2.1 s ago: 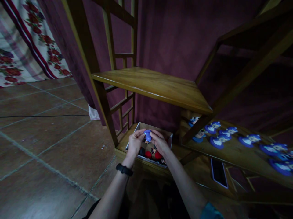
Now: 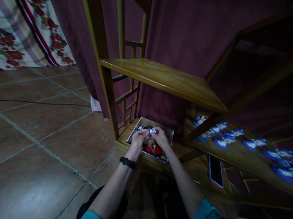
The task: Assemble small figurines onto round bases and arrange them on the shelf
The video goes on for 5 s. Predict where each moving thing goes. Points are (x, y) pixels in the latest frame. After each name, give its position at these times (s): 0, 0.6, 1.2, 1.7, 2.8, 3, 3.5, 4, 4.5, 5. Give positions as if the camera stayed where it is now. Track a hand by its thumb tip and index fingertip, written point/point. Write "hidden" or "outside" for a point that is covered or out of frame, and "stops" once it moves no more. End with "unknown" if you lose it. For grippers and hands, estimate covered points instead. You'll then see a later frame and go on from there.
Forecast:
small blue and white figurine: (153, 131) (149, 129) (150, 129) (149, 128) (149, 127) (147, 127) stops
left hand: (150, 132)/(148, 131) (146, 132)/(145, 129) (148, 133)/(147, 130) (147, 132)/(145, 129) (149, 133)/(145, 128) (148, 132)/(145, 128) (150, 132)/(148, 127) (150, 132)/(146, 126) (149, 132)/(143, 127) (149, 130)/(143, 127)

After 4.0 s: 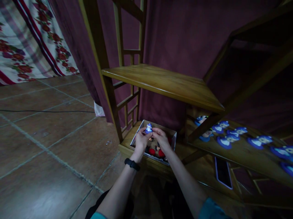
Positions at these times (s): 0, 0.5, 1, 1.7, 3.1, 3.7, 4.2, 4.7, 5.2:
left hand: (153, 134)/(148, 128) (151, 134)/(146, 129) (152, 133)/(146, 129) (153, 132)/(148, 129) (153, 136)/(154, 130) (154, 134)/(151, 129) (152, 133)/(151, 128) (157, 135)/(155, 130) (156, 135)/(155, 130)

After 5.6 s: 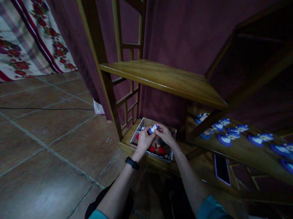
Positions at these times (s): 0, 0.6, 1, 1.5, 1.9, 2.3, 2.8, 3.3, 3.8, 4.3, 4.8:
small blue and white figurine: (153, 129) (151, 126) (150, 126) (150, 125) (150, 125) (150, 124) (151, 124) (152, 124) (152, 124) stops

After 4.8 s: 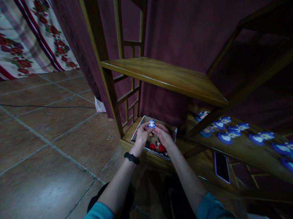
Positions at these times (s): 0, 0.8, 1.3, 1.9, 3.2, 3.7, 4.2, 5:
small blue and white figurine: (152, 124) (160, 135) (171, 141) (162, 136) (158, 131) stops
left hand: (154, 128)/(151, 124) (160, 141)/(161, 133) (165, 148)/(171, 139) (164, 142)/(162, 134) (154, 134)/(155, 130) (157, 135)/(156, 130) stops
right hand: (156, 127)/(156, 125) (161, 139)/(162, 134) (169, 145)/(170, 137) (166, 140)/(165, 135) (159, 137)/(161, 135) (161, 136)/(161, 133) stops

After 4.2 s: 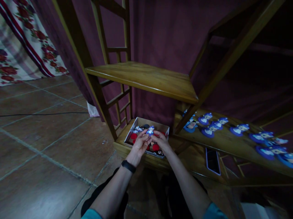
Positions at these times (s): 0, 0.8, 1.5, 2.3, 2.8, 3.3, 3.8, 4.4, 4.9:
left hand: (149, 136)/(147, 130) (148, 135)/(148, 130) (147, 134)/(149, 132) (148, 135)/(149, 132) (148, 135)/(150, 132) (147, 134)/(150, 135) (146, 133)/(150, 136) (145, 133)/(150, 135) (149, 134)/(150, 133)
right hand: (152, 135)/(152, 132) (152, 136)/(153, 132) (152, 136)/(153, 132) (152, 136)/(152, 133) (150, 137)/(151, 133) (149, 138)/(150, 133) (148, 140)/(148, 134) (149, 138)/(150, 133) (150, 138)/(151, 132)

